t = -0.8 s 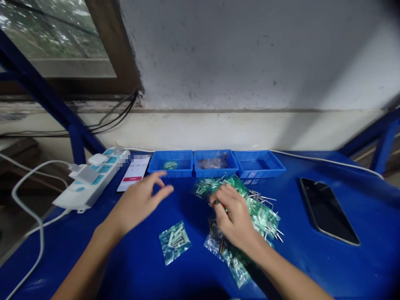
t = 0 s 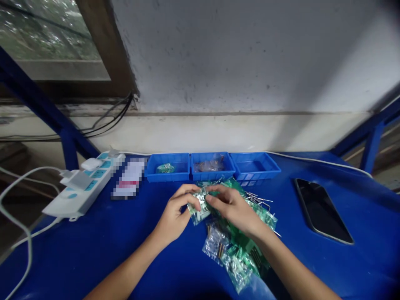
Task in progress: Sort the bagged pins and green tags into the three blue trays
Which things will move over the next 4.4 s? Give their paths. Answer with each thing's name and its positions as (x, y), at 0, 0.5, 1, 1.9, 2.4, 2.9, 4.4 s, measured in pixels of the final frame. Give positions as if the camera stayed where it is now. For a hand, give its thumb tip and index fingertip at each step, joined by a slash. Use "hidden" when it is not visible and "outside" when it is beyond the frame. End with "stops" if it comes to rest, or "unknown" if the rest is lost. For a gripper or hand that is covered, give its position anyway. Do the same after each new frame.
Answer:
green bag of small parts: (199, 207) (217, 178) (215, 179) (208, 221) (201, 207) (200, 197) hidden
left hand: (194, 202)/(198, 211) (188, 196)/(199, 180) (199, 203)/(210, 194) (205, 215)/(216, 220) (196, 200)/(202, 197) (192, 193)/(200, 201) (200, 201)/(198, 189)
right hand: (206, 193)/(205, 192) (222, 181)/(224, 188) (222, 180)/(221, 184) (202, 212)/(198, 206) (209, 192)/(203, 209) (213, 205)/(199, 194) (229, 186)/(226, 182)

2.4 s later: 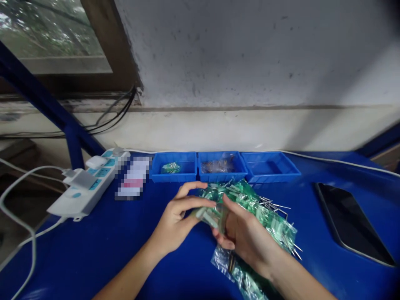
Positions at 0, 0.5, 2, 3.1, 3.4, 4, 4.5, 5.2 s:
green bag of small parts: (212, 217) (211, 204) hidden hidden hidden hidden hidden hidden
green bag of small parts: hidden hidden (209, 195) (206, 209) (212, 197) (218, 200) hidden hidden
left hand: (205, 207)/(213, 204) (201, 198)/(210, 207) (208, 205)/(206, 191) (200, 198)/(201, 195) (197, 188)/(208, 208) (199, 206)/(209, 200) (209, 199)/(207, 190) (211, 214)/(218, 211)
right hand: (220, 198)/(213, 217) (225, 213)/(210, 200) (243, 191)/(240, 186) (214, 211)/(222, 223) (224, 202)/(229, 215) (231, 188)/(219, 194) (266, 189)/(264, 187) (223, 193)/(225, 206)

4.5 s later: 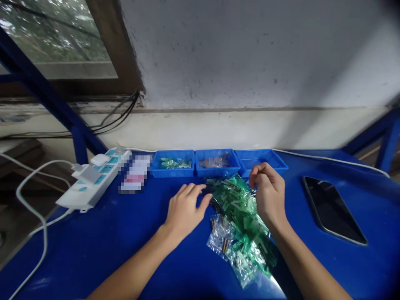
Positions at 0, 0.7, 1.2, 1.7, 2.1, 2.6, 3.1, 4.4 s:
green bag of small parts: (217, 188) (210, 184) (200, 186) (206, 184) (171, 162) hidden hidden hidden
green bag of small parts: hidden hidden hidden hidden hidden (228, 184) (217, 182) (178, 162)
left hand: (206, 191)/(204, 184) (207, 203)/(213, 199) (199, 186)/(200, 189) (197, 184)/(208, 192) (174, 159)/(168, 156) (206, 194)/(205, 196) (207, 191)/(211, 199) (176, 154)/(163, 144)
right hand: (255, 180)/(252, 178) (217, 183)/(219, 195) (215, 199)/(207, 189) (219, 191)/(211, 188) (240, 174)/(238, 170) (235, 183)/(237, 173) (228, 188)/(226, 190) (234, 178)/(240, 183)

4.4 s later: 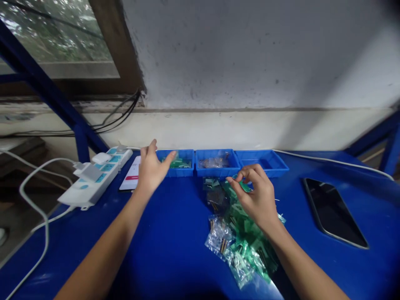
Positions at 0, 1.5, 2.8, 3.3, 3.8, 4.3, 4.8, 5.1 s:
green bag of small parts: hidden (206, 180) (235, 161) (172, 164) hidden hidden hidden hidden
clear bag of brass pins: hidden hidden hidden hidden (209, 185) (205, 184) (259, 148) hidden
left hand: (174, 154)/(161, 144) (200, 189)/(208, 181) (212, 206)/(217, 188) (204, 197)/(208, 196) (200, 193)/(211, 187) (199, 183)/(199, 184) (205, 201)/(207, 187) (200, 196)/(202, 197)
right hand: (232, 178)/(238, 183) (212, 194)/(209, 189) (245, 174)/(247, 166) (199, 181)/(196, 174) (214, 184)/(214, 174) (215, 192)/(208, 192) (266, 157)/(267, 153) (229, 168)/(228, 164)

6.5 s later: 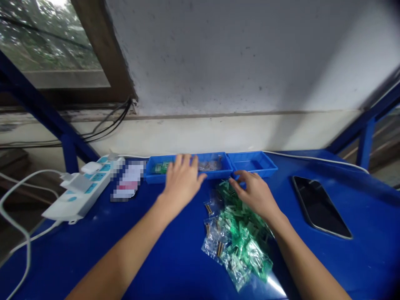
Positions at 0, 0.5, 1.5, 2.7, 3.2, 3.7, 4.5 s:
green bag of small parts: (226, 190) (221, 188) (203, 189) (171, 171) hidden hidden hidden
green bag of small parts: hidden hidden hidden hidden (230, 191) (209, 169) (210, 193)
left hand: (202, 171)/(198, 159) (209, 199)/(212, 199) (197, 184)/(203, 191) unknown
right hand: (232, 180)/(234, 175) (229, 186)/(226, 177) (219, 198)/(204, 187) (190, 184)/(186, 164) (234, 190)/(237, 187) (222, 179)/(214, 173) (214, 192)/(216, 204)

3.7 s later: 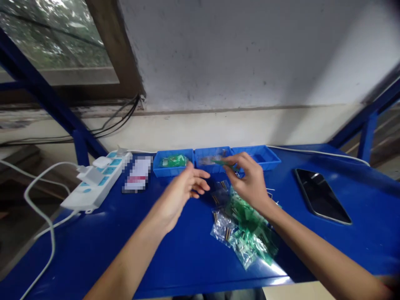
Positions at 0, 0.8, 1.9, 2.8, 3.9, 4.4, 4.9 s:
green bag of small parts: (217, 160) (218, 182) (202, 177) (180, 158) hidden hidden hidden
thin bent metal pin: hidden hidden hidden (228, 177) (216, 178) (248, 150) (248, 150)
left hand: (196, 169)/(207, 177) (213, 195)/(225, 195) (200, 173)/(200, 179) (213, 194)/(214, 183) (206, 185)/(209, 189) (204, 183)/(212, 179) (207, 186)/(210, 191)
right hand: (229, 168)/(222, 163) (222, 181)/(223, 192) (219, 191)/(206, 181) (233, 180)/(231, 184) (223, 188)/(221, 190) (235, 169)/(235, 164) (219, 188)/(217, 188)

